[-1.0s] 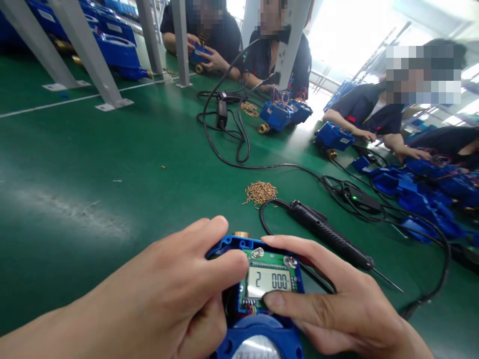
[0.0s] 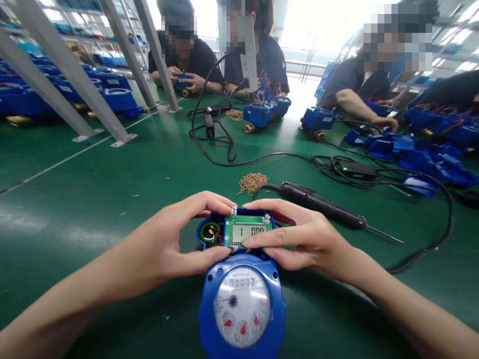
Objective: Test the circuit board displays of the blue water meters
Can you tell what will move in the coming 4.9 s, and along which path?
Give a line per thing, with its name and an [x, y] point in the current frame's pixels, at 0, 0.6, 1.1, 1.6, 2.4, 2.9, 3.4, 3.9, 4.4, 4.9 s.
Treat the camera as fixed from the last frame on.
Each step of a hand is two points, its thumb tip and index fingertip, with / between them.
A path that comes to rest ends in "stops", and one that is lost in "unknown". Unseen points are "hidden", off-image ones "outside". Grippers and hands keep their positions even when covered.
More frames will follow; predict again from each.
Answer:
blue water meter with LCD circuit board: [242, 274] [243, 284] [243, 285] [241, 286] [240, 279] [230, 272] [226, 276] [229, 276] stops
left hand: [228, 248]/[234, 217] [231, 251]/[231, 218] [236, 253]/[233, 222] [234, 253]/[257, 205] [236, 254]/[240, 208] [214, 244]/[234, 204] [223, 253]/[236, 210] [229, 244]/[242, 213] [228, 243]/[242, 225] [233, 247]/[258, 200]
right hand: [267, 249]/[246, 248] [267, 261]/[243, 252] [269, 263]/[243, 252] [267, 265]/[239, 252] [261, 259]/[237, 245] [258, 249]/[238, 242] [260, 248]/[237, 237] [259, 250]/[234, 238] [258, 253]/[232, 243] [256, 252]/[234, 244]

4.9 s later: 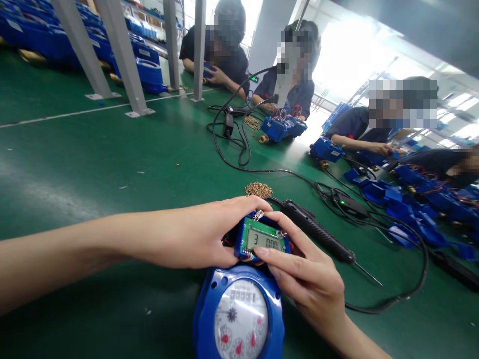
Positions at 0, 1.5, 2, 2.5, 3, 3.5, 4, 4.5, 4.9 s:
blue water meter with LCD circuit board: [242, 287] [246, 290] [244, 289] [237, 286] [236, 285] [236, 282] [240, 273] [245, 259] [241, 279]
right hand: [268, 265]/[255, 252] [270, 266]/[257, 253] [270, 264]/[265, 252] [267, 264]/[256, 251] [265, 264]/[253, 251] [265, 266]/[251, 252] [267, 266]/[251, 257] [264, 268]/[254, 238] [264, 267]/[249, 256]

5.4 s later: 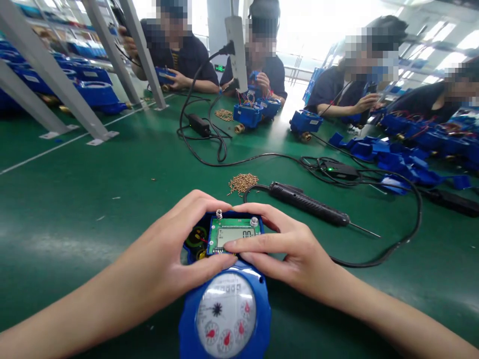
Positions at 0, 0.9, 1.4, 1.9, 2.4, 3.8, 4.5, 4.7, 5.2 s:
blue water meter with LCD circuit board: [227, 284] [229, 284] [229, 285] [228, 285] [226, 281] [226, 264] [222, 282] [221, 285] [221, 287]
left hand: [232, 247]/[234, 215] [233, 248]/[237, 214] [227, 247]/[243, 216] [223, 252]/[244, 203] [233, 245]/[235, 214] [227, 247]/[228, 213] [232, 249]/[227, 215] stops
right hand: [245, 258]/[227, 248] [249, 257]/[227, 246] [248, 259]/[228, 246] [247, 264]/[226, 250] [244, 259]/[226, 251] [259, 266]/[245, 210] [277, 229]/[279, 234] [266, 244]/[262, 225] [255, 241]/[244, 211]

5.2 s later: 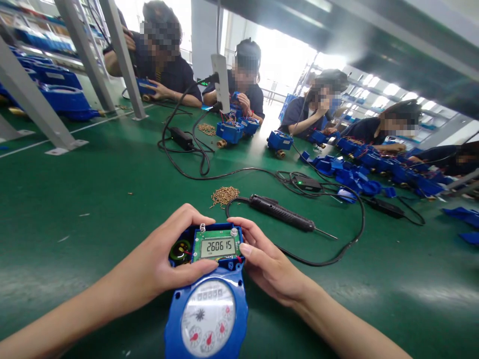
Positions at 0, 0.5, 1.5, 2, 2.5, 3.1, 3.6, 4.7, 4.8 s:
black electric screwdriver: [282, 214] [282, 214] [300, 189] [294, 162] [296, 165] [350, 112] [342, 129] [334, 130] [335, 132]
right hand: [238, 247]/[228, 222] [262, 255]/[261, 248] [284, 186]/[292, 178] [271, 151]/[277, 151] [272, 152]/[280, 152] [340, 62]/[349, 84] [353, 70]/[361, 84] unknown

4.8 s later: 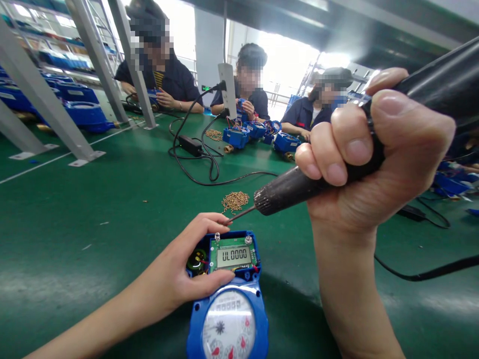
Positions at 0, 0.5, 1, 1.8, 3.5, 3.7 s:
blue water meter with LCD circuit board: [228, 298] [231, 296] [229, 296] [227, 295] [211, 339] [204, 343]

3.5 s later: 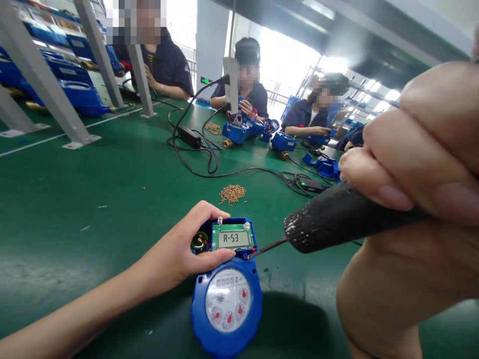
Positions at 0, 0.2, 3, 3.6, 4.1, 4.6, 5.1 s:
blue water meter with LCD circuit board: [228, 281] [223, 284] [275, 273] [226, 277] [207, 273] [208, 268] [208, 263]
black electric screwdriver: [389, 204] [391, 164] [450, 162] [371, 152] [304, 132] [249, 116] [201, 112]
left hand: [236, 248]/[230, 222] [236, 247]/[230, 223] [212, 185]/[209, 188] [210, 239]/[206, 248] [214, 252]/[205, 235] [222, 263]/[213, 213] [219, 263]/[215, 212]

